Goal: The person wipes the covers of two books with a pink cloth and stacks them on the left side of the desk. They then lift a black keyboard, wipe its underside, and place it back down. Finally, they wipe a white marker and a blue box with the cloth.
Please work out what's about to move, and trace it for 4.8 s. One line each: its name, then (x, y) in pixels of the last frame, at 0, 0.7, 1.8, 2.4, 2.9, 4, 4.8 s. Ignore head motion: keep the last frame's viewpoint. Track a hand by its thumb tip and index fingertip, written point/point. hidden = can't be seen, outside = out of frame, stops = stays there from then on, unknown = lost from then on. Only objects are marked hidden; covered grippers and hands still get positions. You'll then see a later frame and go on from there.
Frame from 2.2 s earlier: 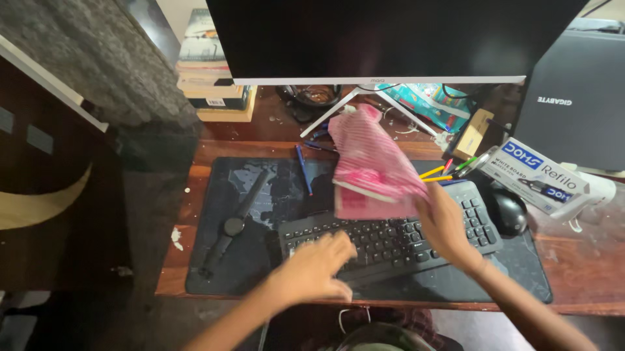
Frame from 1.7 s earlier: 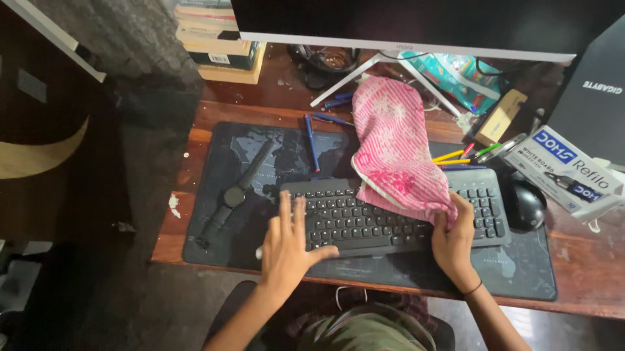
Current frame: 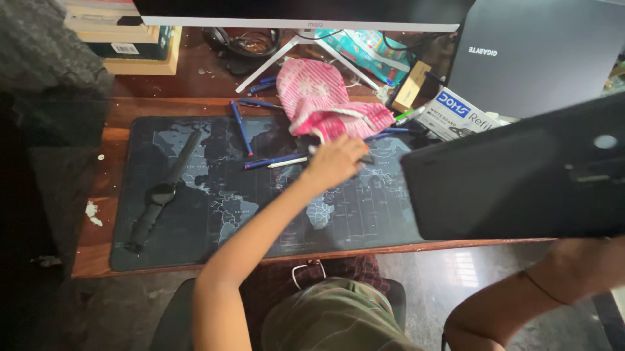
pink patterned cloth: (327, 102) (317, 83) (325, 82) stops
black keyboard: (527, 180) (417, 157) (404, 177) (401, 178) (409, 175) (411, 172) (404, 177)
white marker with black cap: hidden (247, 170) (312, 125) (363, 128) (324, 153) (313, 177) (465, 123)
orange pen: (365, 160) (346, 125) stops
white pencil: (287, 163) (276, 142) hidden (307, 119) stops
dark blue pen: (273, 161) (274, 138) hidden (284, 111) stops
bunch of yellow and blue pens: (391, 133) (391, 133) (391, 133) (385, 118) stops
left hand: (363, 168)/(365, 152) (273, 177)/(270, 156) (313, 128)/(302, 118) (368, 143)/(376, 123) (341, 160)/(336, 142) (312, 182)/(320, 164) (454, 129)/(453, 121)
right hand: outside (442, 169)/(440, 159) (432, 179)/(429, 171) (428, 178)/(427, 170) (430, 178)/(427, 169) (432, 182)/(431, 173) (425, 180)/(424, 173)

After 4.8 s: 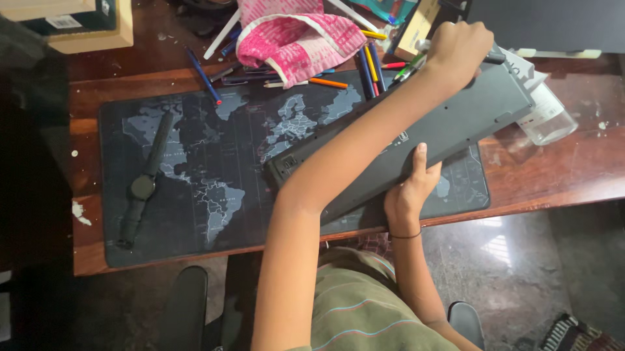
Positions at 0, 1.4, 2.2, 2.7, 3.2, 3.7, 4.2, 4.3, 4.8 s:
black keyboard: (402, 137) (420, 152) (265, 189) (285, 190) (284, 186) (283, 186) (289, 178) (288, 176) (283, 176)
white marker with black cap: (483, 57) (340, 47) (91, 206) (151, 196) (156, 197) (143, 192) (151, 179) (152, 179) (166, 162)
left hand: (468, 66)/(467, 56) (366, 55)/(362, 28) (92, 177)/(121, 158) (166, 190)/(170, 192) (165, 186)/(166, 182) (162, 174)/(163, 188) (167, 166)/(173, 177) (167, 167)/(173, 176) (156, 146)/(137, 126)
right hand: (423, 146)/(424, 135) (440, 176)/(476, 153) (277, 216)/(257, 191) (265, 235)/(246, 200) (360, 136)/(375, 113) (395, 137)/(406, 132) (392, 131)/(409, 121) (393, 132)/(408, 119) (329, 102)/(334, 88)

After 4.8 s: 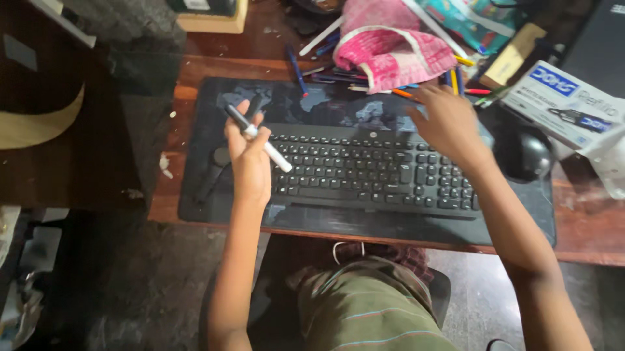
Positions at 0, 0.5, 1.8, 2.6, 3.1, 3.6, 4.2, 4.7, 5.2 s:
pink patterned cloth: (391, 49) (391, 49) (371, 54) (422, 80) (414, 74) (411, 74) (394, 102) (407, 122) (470, 124)
white marker with black cap: (259, 139) (322, 111) (327, 71) hidden hidden hidden (373, 35) (392, 41) (411, 43)
orange pen: (402, 94) (389, 94) (403, 117) hidden hidden hidden hidden hidden hidden
left hand: (257, 123)/(242, 104) (322, 95)/(326, 79) (327, 78)/(323, 53) (375, 106)/(379, 86) (368, 87)/(382, 70) (367, 81)/(379, 70) (398, 97)/(394, 52) (392, 87)/(401, 63) (374, 74)/(376, 26)
right hand: (411, 110)/(417, 99) (394, 105)/(391, 96) (387, 48)/(398, 56) (403, 97)/(404, 81) (426, 90)/(426, 71) (429, 79)/(430, 67) (394, 112)/(406, 95) (410, 121)/(416, 94) (433, 114)/(451, 87)

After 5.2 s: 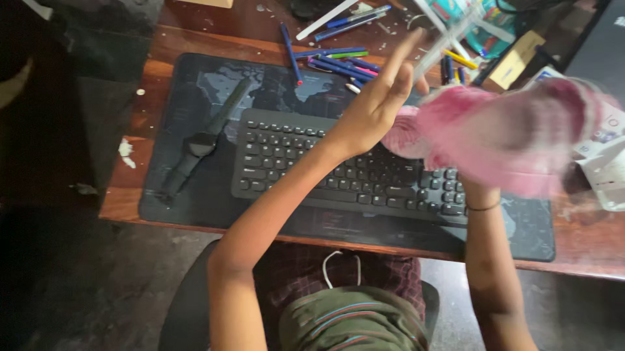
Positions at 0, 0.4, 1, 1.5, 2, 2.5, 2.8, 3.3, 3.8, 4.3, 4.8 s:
pink patterned cloth: (493, 135) (441, 124) (458, 124) (460, 120) (439, 122) (422, 130) (419, 125) (431, 132) (415, 121) (431, 86) (455, 82)
white marker with black cap: (444, 44) (440, 71) (435, 102) (432, 122) (412, 110) (394, 100) (393, 100) (400, 105) (380, 84) (392, 73) (516, 100)
left hand: (403, 74)/(405, 25) (435, 155)/(450, 95) (419, 132)/(431, 110) (424, 125)/(453, 110) (399, 108)/(431, 88) (396, 95)/(413, 85) (397, 98)/(398, 80) (417, 111)/(424, 96) (397, 89)/(401, 85) (393, 83)/(398, 68) (505, 127)/(542, 71)
right hand: (450, 123)/(470, 95) (408, 126)/(425, 105) (417, 131)/(443, 103) (448, 122)/(457, 105) (411, 141)/(426, 113) (412, 140)/(416, 119) (405, 140)/(407, 123) (403, 141)/(412, 112) (408, 137)/(423, 112) (423, 109)/(472, 67) (519, 106)/(508, 105)

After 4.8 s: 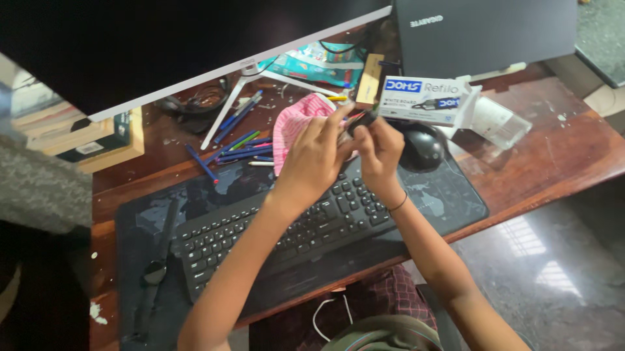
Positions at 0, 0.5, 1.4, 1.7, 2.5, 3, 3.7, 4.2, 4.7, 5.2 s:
pink patterned cloth: (298, 127) (298, 127) (298, 127) (298, 127) (298, 127) (312, 134) (250, 133) (253, 148) (271, 142) (255, 149)
white marker with black cap: (353, 127) (492, 116) (475, 112) (436, 162) hidden hidden hidden hidden hidden hidden
white marker with black cap: (357, 116) (357, 116) (357, 116) (357, 116) (357, 116) (357, 116) (357, 116) (322, 117) (284, 117) (289, 165)
blue and white DOMS marker box: (425, 101) (424, 105) (398, 82) (366, 134) (334, 160) (394, 113) (383, 147) stops
left hand: (357, 149)/(349, 105) (418, 151)/(444, 77) (390, 114)/(379, 49) (353, 158)/(341, 117) (324, 177)/(305, 146) (320, 170)/(299, 130) (210, 139)/(208, 131) (212, 141)/(201, 133) (232, 139)/(244, 122) (287, 164)/(283, 143)
right hand: (361, 129)/(357, 130) (509, 137)/(508, 122) (512, 125)/(499, 114) (471, 175)/(466, 155) (352, 175)/(372, 131) (420, 138)/(419, 113) (430, 153)/(414, 121) (361, 123)/(355, 121) (304, 129)/(283, 95) (291, 169)/(293, 152)

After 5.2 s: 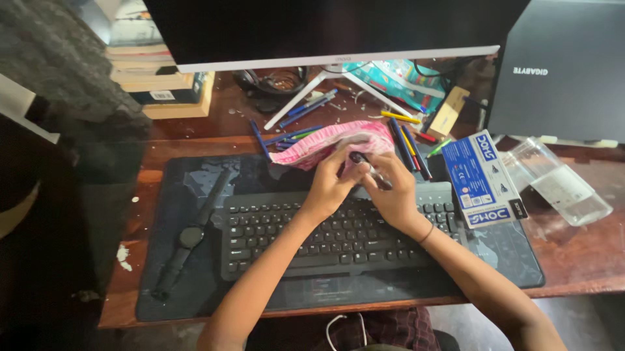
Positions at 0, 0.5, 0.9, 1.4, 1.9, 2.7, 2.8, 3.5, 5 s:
pink patterned cloth: (337, 143) (342, 144) (342, 141) (353, 146) (344, 147) (337, 146) (339, 142) (342, 156) (332, 163)
white marker with black cap: (369, 169) (343, 167) (351, 158) (362, 157) (347, 164) (340, 170) (346, 167) (346, 176) (392, 166)
left hand: (367, 168)/(366, 145) (327, 143)/(338, 138) (328, 143)/(336, 129) (319, 151)/(349, 144) (340, 151)/(346, 156) (310, 135)/(321, 131) (316, 136)/(325, 139) (337, 174)/(328, 145) (333, 175)/(333, 170)
right hand: (361, 173)/(372, 157) (360, 178)/(357, 177) (359, 175)/(363, 162) (381, 167)/(365, 179) (366, 172)/(358, 189) (350, 183)/(346, 179) (353, 182)/(351, 175) (373, 185)/(364, 171) (372, 173)/(370, 168)

